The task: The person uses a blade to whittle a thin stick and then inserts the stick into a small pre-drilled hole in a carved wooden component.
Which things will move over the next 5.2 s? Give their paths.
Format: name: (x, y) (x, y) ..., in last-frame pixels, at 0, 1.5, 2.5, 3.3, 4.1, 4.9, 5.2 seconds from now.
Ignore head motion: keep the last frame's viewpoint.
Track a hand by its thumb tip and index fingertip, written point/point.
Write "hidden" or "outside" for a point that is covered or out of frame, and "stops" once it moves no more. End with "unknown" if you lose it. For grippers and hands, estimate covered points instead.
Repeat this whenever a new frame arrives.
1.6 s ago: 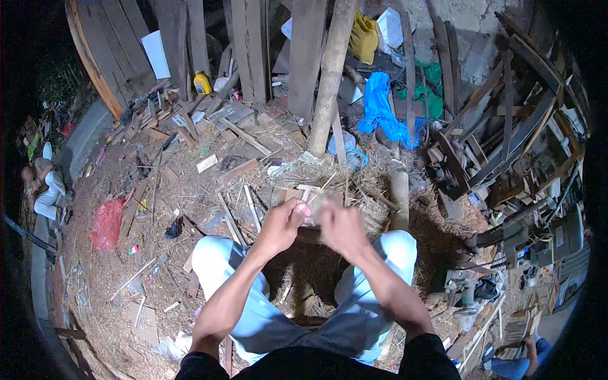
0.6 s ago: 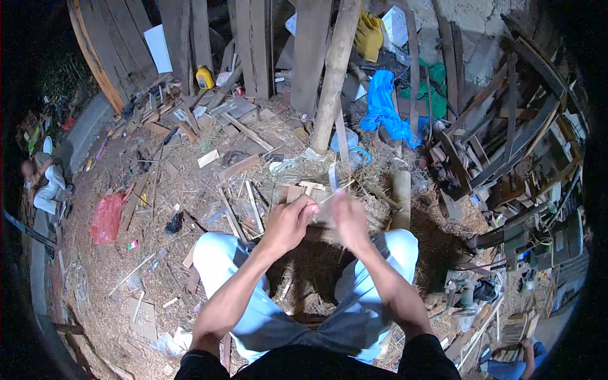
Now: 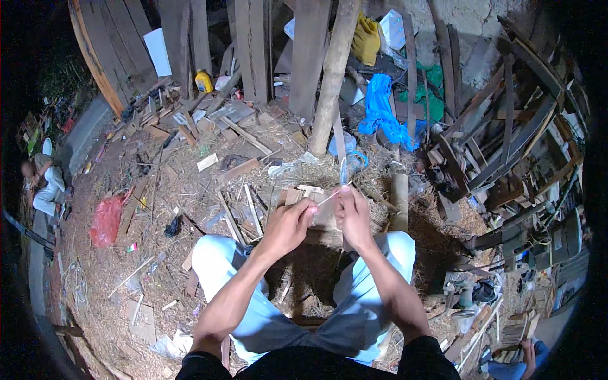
thin wooden stick: (332, 196) (342, 187) (338, 188) (339, 188) (343, 187) (346, 193) (341, 187)
knife with dark handle: (344, 195) (333, 197) (337, 197) (354, 190) (345, 192) (319, 205) (337, 193)
left hand: (312, 211)/(314, 207) (304, 205)/(307, 201) stops
right hand: (347, 187)/(335, 201) (335, 197)/(329, 212) (346, 191)/(340, 209) (348, 189)/(339, 207) (348, 189)/(340, 208) (331, 203)/(329, 213) (341, 190)/(333, 213)

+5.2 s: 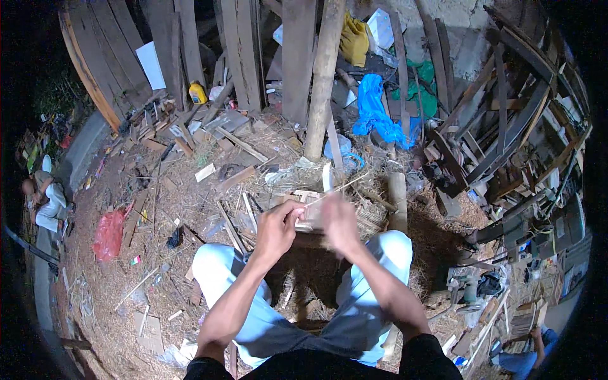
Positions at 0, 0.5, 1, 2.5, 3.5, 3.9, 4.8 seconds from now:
thin wooden stick: (334, 190) (334, 190) (333, 190) (333, 189) (308, 176) (314, 152) (336, 175)
knife with dark handle: (331, 196) (344, 192) (344, 193) (326, 200) (328, 208) (331, 168) (353, 176)
left hand: (299, 210)/(303, 208) (301, 209)/(303, 208) (298, 209)/(301, 211) (299, 210)/(303, 208) (306, 195)/(307, 188) (293, 188)/(301, 188) (305, 202)/(305, 202)
right hand: (334, 193)/(328, 217) (339, 192)/(332, 209) (338, 194)/(332, 213) (329, 200)/(322, 215) (317, 200)/(313, 208) (328, 168)/(319, 165) (347, 166)/(343, 172)

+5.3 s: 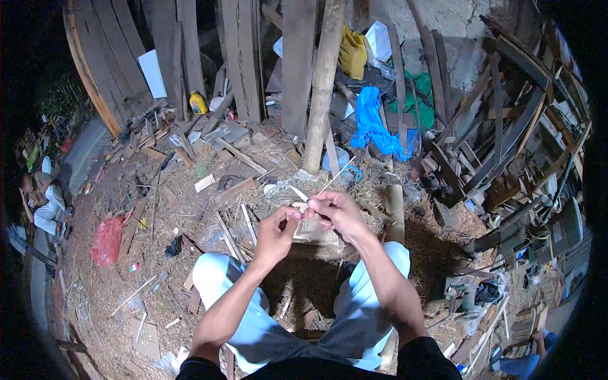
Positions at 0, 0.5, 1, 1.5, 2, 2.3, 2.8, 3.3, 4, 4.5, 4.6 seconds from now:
thin wooden stick: (330, 183) (328, 195) (326, 185) (328, 189) (325, 200) (313, 194) (321, 183) (328, 187) (323, 194) (321, 198) (319, 188)
knife with dark handle: (314, 203) (344, 191) (317, 198) (324, 195) (346, 191) (392, 178) (317, 197) (326, 195) (342, 188) (384, 176) (379, 177)
left hand: (297, 216)/(300, 217) (300, 220)/(300, 222) (298, 217)/(298, 217) (298, 219)/(298, 220) (302, 222)/(300, 223) (285, 218)/(287, 221) (290, 217)/(293, 218) (299, 222)/(302, 225) (300, 223)/(303, 226) (293, 223)/(297, 227) (287, 221)/(292, 225)
right hand: (310, 202)/(309, 206) (336, 184)/(334, 190) (318, 195)/(318, 202) (325, 193)/(324, 198) (344, 180)/(343, 188) (382, 164)/(379, 169) (318, 192)/(314, 194) (326, 191)/(325, 195) (332, 186)/(332, 192) (378, 161)/(375, 166) (372, 165)/(371, 170)

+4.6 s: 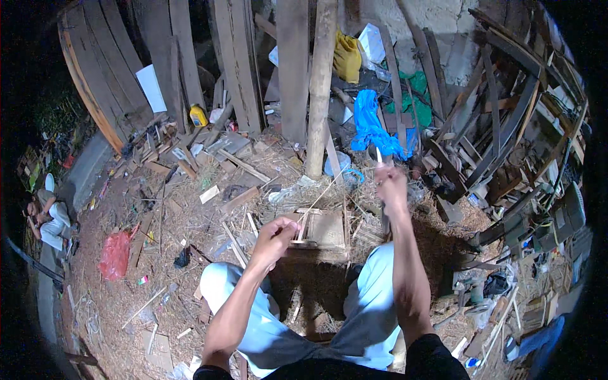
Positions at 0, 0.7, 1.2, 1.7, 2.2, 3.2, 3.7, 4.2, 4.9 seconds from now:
thin wooden stick: (324, 192) (331, 198) (322, 204) (315, 204) (321, 211) (323, 204) (312, 205) (328, 203) (326, 210)
knife with dark handle: (382, 178) (367, 189) (345, 195) (317, 215) (335, 202) (325, 206) (373, 183) (326, 210) (330, 211)
left hand: (295, 226)/(299, 229) (303, 227)/(306, 232) (307, 224)/(310, 227) (304, 223)/(306, 223) (309, 226)/(309, 224) (306, 225)/(306, 223) (300, 222)/(301, 223) (311, 227)/(315, 230) (312, 228)/(315, 233)
right hand: (375, 166)/(374, 172) (356, 176)/(352, 177) (332, 195)/(332, 194) (316, 211)/(312, 216) (333, 196)/(330, 203) (321, 209)/(319, 213) (369, 179)/(367, 183) (327, 205)/(326, 213) (328, 204)/(330, 212)

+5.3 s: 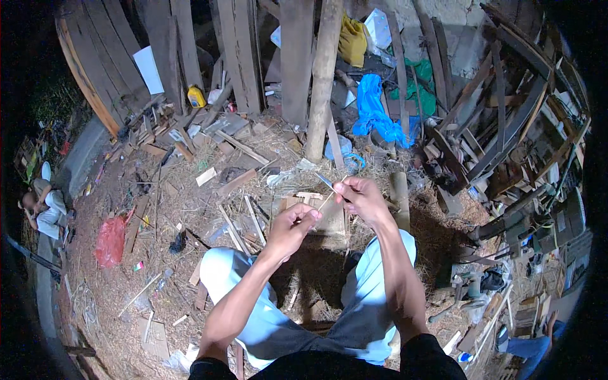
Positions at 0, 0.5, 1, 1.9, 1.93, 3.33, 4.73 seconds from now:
thin wooden stick: (331, 195) (323, 196) (320, 191) (333, 196) (335, 195) (337, 182) (332, 189)
knife with dark handle: (337, 190) (362, 187) (355, 184) (364, 190) (366, 190) (332, 198) (351, 187)
left hand: (316, 213)/(319, 216) (308, 215)/(310, 218) (305, 214)/(312, 218) (308, 219)/(312, 223) (307, 219)/(311, 223) (306, 216)/(310, 221) (296, 215)/(296, 215)
right hand: (335, 185)/(336, 194) (357, 170)/(351, 175) (356, 174)/(346, 169) (357, 173)/(348, 175) (363, 170)/(354, 172) (330, 192)/(331, 201) (351, 176)/(349, 181)

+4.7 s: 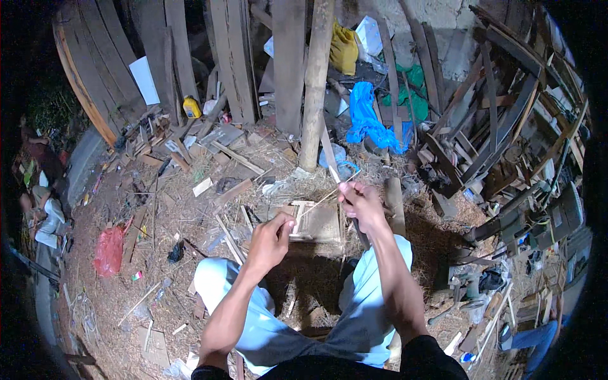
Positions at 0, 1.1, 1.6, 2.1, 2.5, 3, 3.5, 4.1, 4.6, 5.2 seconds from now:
thin wooden stick: (326, 197) (262, 196) (318, 200) (313, 202) (321, 196) (327, 209) (316, 197) (321, 203) (318, 193) (318, 198)
knife with dark handle: (345, 194) (329, 205) (365, 199) (346, 197) (312, 218) (370, 179) (314, 213) (326, 206) (319, 205) (320, 207)
left hand: (291, 223)/(291, 223) (257, 196)/(261, 196) (274, 222)/(276, 222) (300, 221)/(301, 223) (303, 221)/(305, 224) (304, 229)/(307, 233) (300, 224)/(304, 225) (305, 228)/(306, 230) (304, 214)/(305, 218) (304, 221)/(305, 224)
right hand: (344, 183)/(342, 188) (316, 208)/(316, 213) (360, 179)/(357, 183) (339, 188)/(333, 190) (311, 215)/(307, 215) (363, 178)/(361, 178) (314, 206)/(311, 213) (324, 199)/(325, 210) (329, 189)/(329, 196) (318, 201)/(313, 206)

